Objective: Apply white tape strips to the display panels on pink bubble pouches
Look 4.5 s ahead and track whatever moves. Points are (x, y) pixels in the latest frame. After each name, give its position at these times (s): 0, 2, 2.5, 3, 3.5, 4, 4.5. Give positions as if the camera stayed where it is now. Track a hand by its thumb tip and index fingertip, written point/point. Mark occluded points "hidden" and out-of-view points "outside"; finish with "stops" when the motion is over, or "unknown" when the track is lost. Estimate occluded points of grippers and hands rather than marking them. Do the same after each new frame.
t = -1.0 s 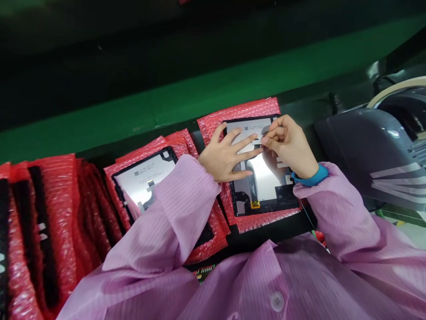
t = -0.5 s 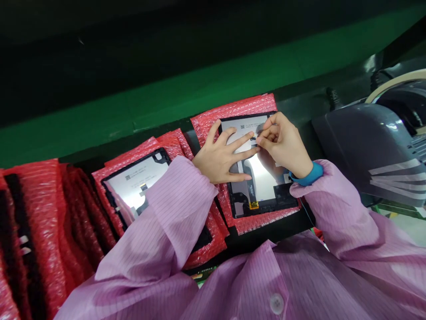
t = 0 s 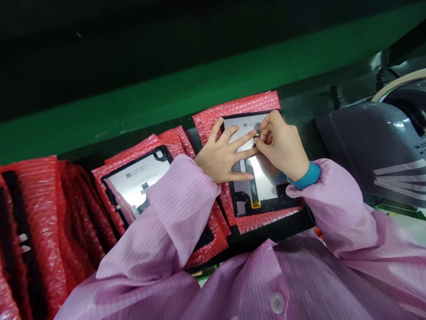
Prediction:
short white tape strip: hidden hidden hidden outside outside (248, 143) (247, 142)
left hand: (255, 178)/(258, 149) (224, 215)/(208, 193) (256, 184)/(232, 166) (254, 185)/(233, 168) (256, 181)/(250, 162) (256, 173)/(249, 150) (256, 174)/(250, 150)
right hand: (257, 141)/(255, 125) (370, 246)/(350, 242) (408, 236)/(383, 228) outside outside (252, 141)/(254, 148) (250, 139)/(252, 147)

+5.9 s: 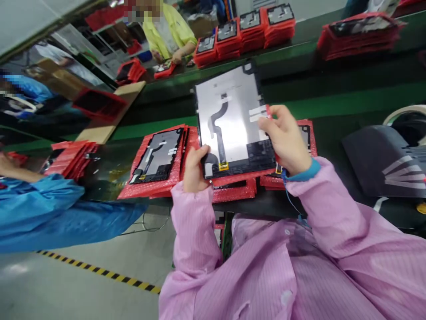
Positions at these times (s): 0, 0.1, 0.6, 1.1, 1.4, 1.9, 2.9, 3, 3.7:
display panel on pink bubble pouch: (234, 123) (219, 137) (227, 164) stops
short white tape strip: (224, 100) (211, 117) (223, 150) stops
short white tape strip: hidden hidden hidden outside outside (289, 140) (288, 138) (288, 138) (284, 123)
left hand: (205, 144)/(206, 141) (201, 154)/(196, 145) (208, 174)/(198, 166) (295, 171)/(292, 160) (294, 158)/(290, 148) (295, 154)/(288, 143) (293, 152)/(288, 144) (283, 151)/(278, 144) (264, 157)/(263, 155)
right hand: (258, 118)/(262, 117) (239, 132)/(244, 131) (248, 173)/(251, 172) outside outside (293, 137)/(292, 142) (293, 136)/(301, 136) (301, 140)/(309, 137) (310, 144)/(327, 139)

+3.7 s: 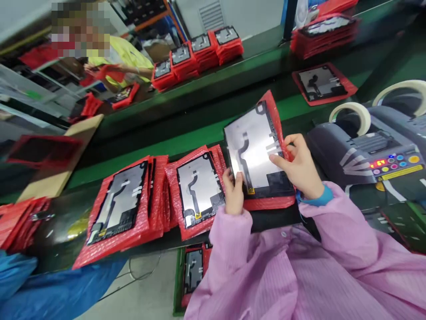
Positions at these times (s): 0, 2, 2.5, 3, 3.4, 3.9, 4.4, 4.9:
display panel on pink bubble pouch: (258, 153) hidden (201, 188) stops
short white tape strip: (245, 137) hidden (198, 172) stops
long white tape strip: hidden hidden (379, 201) (369, 209) (249, 173) (250, 172) (253, 169) hidden
right hand: (269, 157)/(283, 147) (294, 167)/(291, 171) (370, 210)/(379, 211) (379, 192)/(375, 198) (246, 164)/(250, 164) (246, 167)/(250, 166) (251, 147)/(256, 143) outside

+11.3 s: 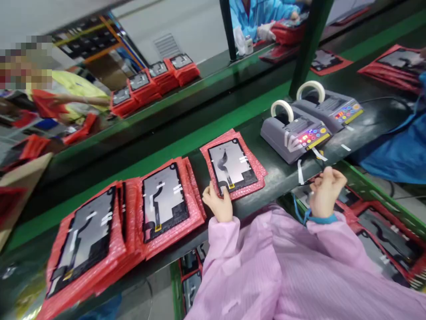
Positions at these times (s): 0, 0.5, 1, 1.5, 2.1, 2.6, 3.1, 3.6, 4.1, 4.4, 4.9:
long white tape strip: (318, 175) (267, 152) (219, 171) (222, 170) hidden hidden hidden hidden hidden hidden hidden
short white tape strip: hidden hidden hidden hidden hidden (364, 121) (222, 153) stops
left hand: (224, 186)/(214, 180) (233, 181)/(227, 172) (232, 180)/(227, 172) (232, 180)/(227, 172) (228, 170)/(224, 164) (231, 166)/(227, 158) (231, 165)/(226, 157) (231, 164)/(226, 157) (232, 163)/(224, 156) (214, 168)/(209, 164) (214, 174)/(216, 171)
right hand: (326, 165)/(324, 170) (266, 149)/(272, 151) (211, 164)/(219, 163) (217, 167)/(221, 165) (292, 153)/(290, 151) (360, 124)/(358, 131) (224, 152)/(227, 154) (226, 152)/(227, 155) (225, 154)/(228, 156) (238, 148)/(242, 143) (247, 158)/(247, 159)

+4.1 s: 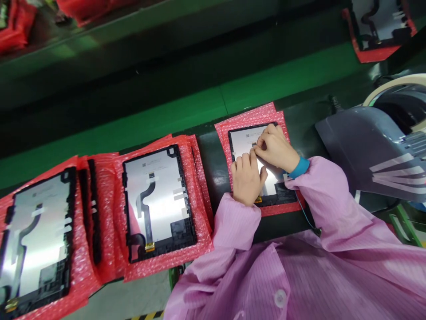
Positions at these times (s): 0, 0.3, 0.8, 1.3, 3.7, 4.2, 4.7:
display panel on pink bubble pouch: (262, 165) (262, 165) (265, 168) (222, 185) (157, 208) stops
display panel on pink bubble pouch: hidden hidden hidden hidden hidden (291, 184) (262, 162)
short white tape strip: (255, 148) (255, 149) (259, 151) (186, 153) hidden hidden (146, 181)
left hand: (264, 165)/(253, 149) (239, 169)/(230, 158) (234, 175)/(238, 171) (166, 202)/(166, 186) (230, 194)/(233, 173) (272, 158)/(270, 170) (247, 151)/(236, 139)
right hand: (254, 146)/(258, 149) (279, 144)/(285, 136) (292, 166)/(290, 167) (258, 225)/(293, 205) unknown

